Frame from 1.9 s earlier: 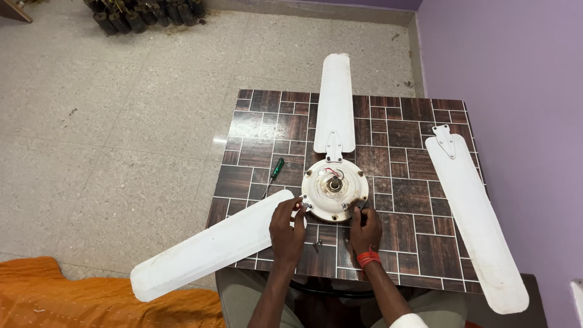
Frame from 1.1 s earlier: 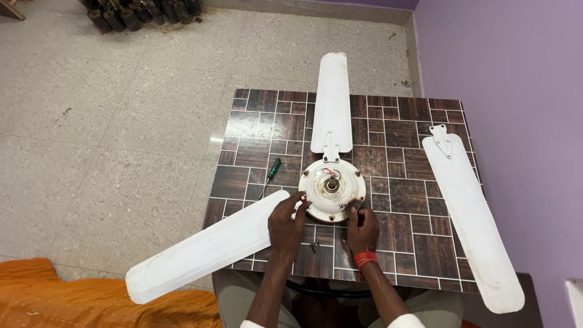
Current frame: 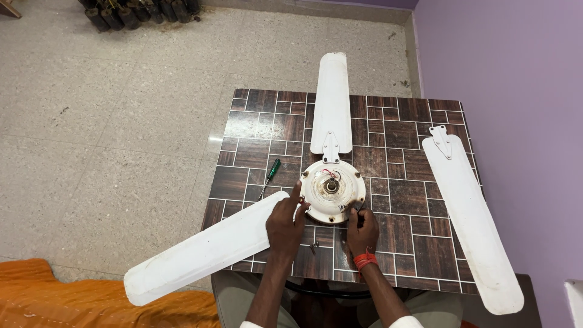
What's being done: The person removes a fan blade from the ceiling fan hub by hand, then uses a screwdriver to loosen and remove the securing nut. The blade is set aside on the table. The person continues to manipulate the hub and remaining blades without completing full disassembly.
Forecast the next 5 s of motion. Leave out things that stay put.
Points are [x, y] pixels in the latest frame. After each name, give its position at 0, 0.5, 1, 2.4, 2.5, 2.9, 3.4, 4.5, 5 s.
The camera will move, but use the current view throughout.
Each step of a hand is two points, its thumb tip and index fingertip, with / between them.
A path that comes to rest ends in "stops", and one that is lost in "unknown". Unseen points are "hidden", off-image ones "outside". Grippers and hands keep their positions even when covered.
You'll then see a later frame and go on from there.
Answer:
left hand: [308, 204]/[298, 180] [310, 208]/[322, 188] [309, 206]/[315, 196] [316, 207]/[308, 201] [316, 207]/[308, 201] [316, 203]/[302, 203] [319, 202]/[303, 178] [310, 195]/[306, 180] [306, 196]/[305, 183]

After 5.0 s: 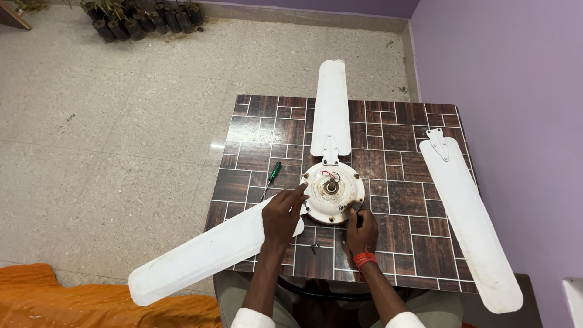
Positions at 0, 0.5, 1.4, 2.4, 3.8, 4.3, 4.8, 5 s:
left hand: [307, 197]/[305, 184] [309, 198]/[305, 182] [307, 200]/[302, 189] [304, 201]/[304, 187] [315, 204]/[311, 189] [298, 206]/[301, 186] [316, 208]/[305, 203] [311, 206]/[301, 206]

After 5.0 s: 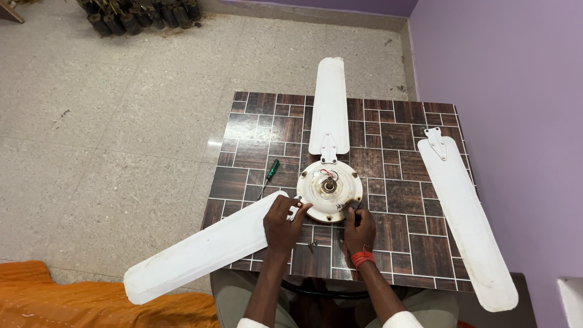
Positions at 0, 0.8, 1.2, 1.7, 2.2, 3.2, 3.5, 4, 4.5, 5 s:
small tester screwdriver with red cap: [299, 205] [301, 205] [299, 229] [294, 214] [298, 203] [301, 208] [300, 212] [286, 210] [291, 207] [297, 209]
left hand: [309, 204]/[299, 203] [300, 213]/[303, 201] [311, 228]/[307, 219] [308, 213]/[293, 216] [302, 200]/[298, 192] [303, 209]/[301, 195] [306, 211]/[301, 204] [280, 208]/[279, 205] [296, 207]/[290, 204] [302, 210]/[295, 205]

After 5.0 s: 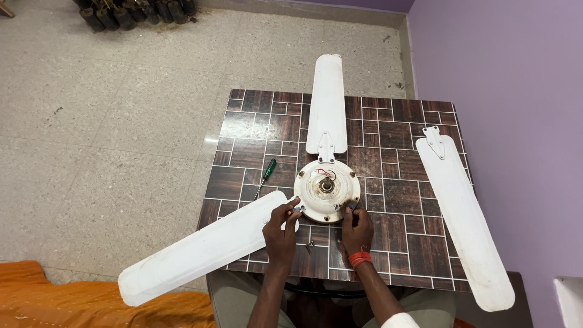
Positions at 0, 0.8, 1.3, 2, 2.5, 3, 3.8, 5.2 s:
small tester screwdriver with red cap: [293, 210] [293, 204] [297, 205] [297, 199] [298, 197] [297, 194] hidden hidden
left hand: [298, 212]/[292, 207] [296, 205]/[290, 184] [307, 209]/[299, 190] [289, 202]/[298, 183] [296, 200]/[300, 186] [299, 197]/[298, 185] [303, 190]/[308, 176] [303, 198]/[305, 182]
right hand: [348, 210]/[352, 218] [348, 210]/[351, 219] [347, 210]/[351, 218] [348, 208]/[355, 213] [356, 193]/[362, 179] stops

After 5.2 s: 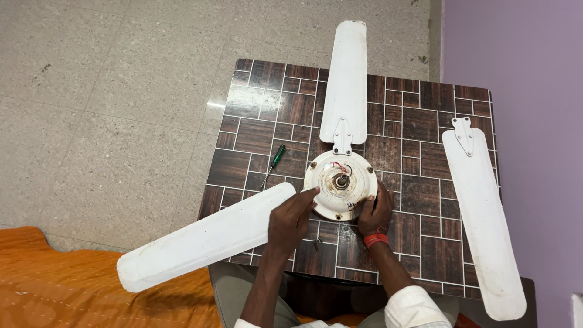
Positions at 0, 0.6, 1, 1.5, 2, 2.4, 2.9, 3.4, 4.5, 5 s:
small tester screwdriver with red cap: hidden [309, 202] [309, 200] [304, 200] [300, 200] [301, 201] [306, 205] [312, 251] [314, 253] [295, 212]
left hand: [315, 204]/[318, 188] [308, 201]/[311, 181] [311, 204]/[311, 184] [317, 204]/[316, 185] [304, 201]/[303, 193] [307, 205]/[305, 195] [312, 204]/[309, 198] [317, 253]/[318, 243] [324, 255]/[319, 245] [293, 208]/[291, 198]

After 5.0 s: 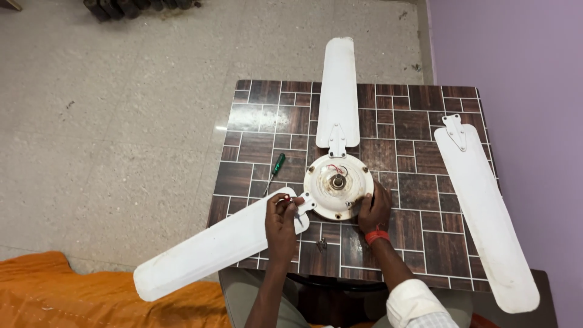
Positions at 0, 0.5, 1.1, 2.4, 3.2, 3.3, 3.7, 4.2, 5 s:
small tester screwdriver with red cap: [293, 209] [292, 195] [297, 188] [297, 191] [297, 191] [297, 191] [297, 191] [296, 189] [303, 192]
left hand: [292, 205]/[290, 196] [296, 197]/[293, 190] [298, 193]/[295, 177] [310, 192]/[299, 189] [309, 192]/[297, 187] [309, 192]/[297, 187] [309, 192]/[297, 188] [308, 192]/[296, 184] [303, 191]/[305, 175]

